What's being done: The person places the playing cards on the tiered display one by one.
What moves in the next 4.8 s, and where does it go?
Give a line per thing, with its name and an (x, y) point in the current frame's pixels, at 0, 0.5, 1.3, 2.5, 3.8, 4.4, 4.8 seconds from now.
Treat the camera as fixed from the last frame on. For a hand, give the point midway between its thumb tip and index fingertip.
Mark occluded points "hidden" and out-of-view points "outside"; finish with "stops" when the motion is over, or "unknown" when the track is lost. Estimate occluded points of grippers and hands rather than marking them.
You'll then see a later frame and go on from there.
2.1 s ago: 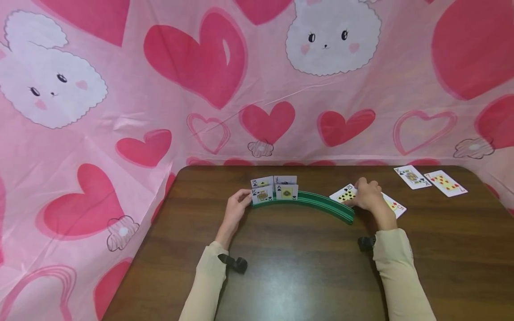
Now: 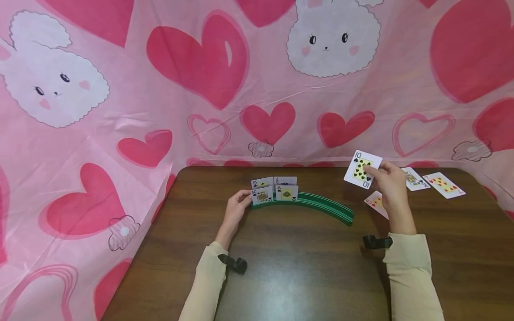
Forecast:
ten of spades playing card: (363, 169) (362, 168) (355, 169) (346, 171) (343, 171) stops
right hand: (370, 164) (369, 163) (362, 163) (352, 163) (349, 164) stops

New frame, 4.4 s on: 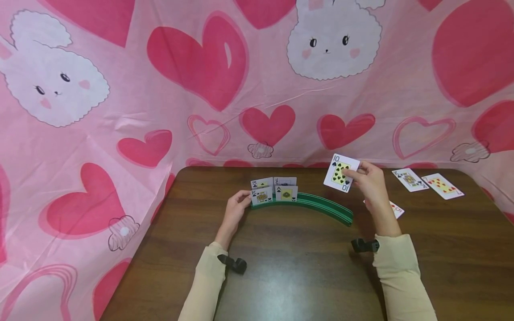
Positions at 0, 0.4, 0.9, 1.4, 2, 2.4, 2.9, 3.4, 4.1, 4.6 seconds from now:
ten of spades playing card: (341, 173) (340, 173) (339, 174) (335, 175) (333, 177) (330, 178) (327, 179) (323, 180) (317, 183) (314, 183)
right hand: (348, 167) (346, 167) (345, 167) (342, 168) (338, 168) (335, 171) (332, 174) (327, 176) (322, 179) (317, 180)

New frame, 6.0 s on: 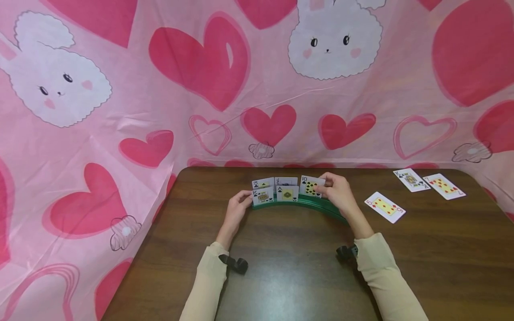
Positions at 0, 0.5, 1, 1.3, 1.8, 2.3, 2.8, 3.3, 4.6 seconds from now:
king of clubs playing card: (412, 180) (412, 180) (412, 180) (412, 180) (412, 180) (400, 194) (397, 205) (404, 202) (417, 183)
right hand: (317, 187) (316, 186) (327, 188) (363, 189) (418, 187) (416, 190) (404, 201) (414, 201) (413, 179)

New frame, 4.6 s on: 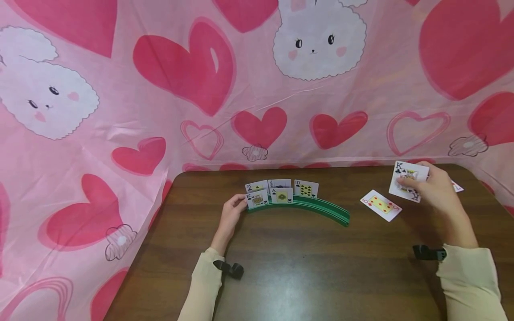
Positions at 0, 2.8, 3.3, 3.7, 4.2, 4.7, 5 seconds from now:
king of clubs playing card: (409, 181) hidden (407, 167) (404, 168) (400, 169) (391, 171) (384, 173)

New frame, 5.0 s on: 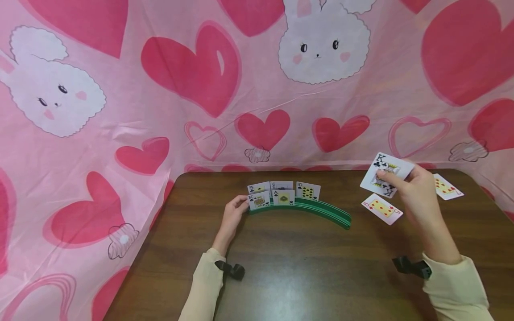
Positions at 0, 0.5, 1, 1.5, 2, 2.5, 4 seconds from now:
king of clubs playing card: (387, 175) (382, 176) (379, 177) (375, 177) (360, 169) (348, 166) (316, 187)
right hand: (385, 169) (380, 170) (378, 171) (374, 171) (361, 161) (352, 159) (322, 183)

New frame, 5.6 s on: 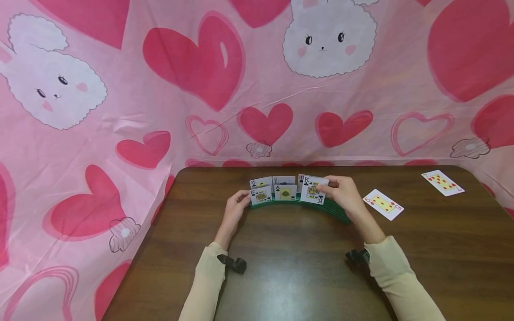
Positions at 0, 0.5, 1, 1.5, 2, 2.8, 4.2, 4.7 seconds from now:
right hand: (319, 185) (317, 186) (317, 187) (315, 188) (315, 188) (313, 192) (351, 174) (376, 175)

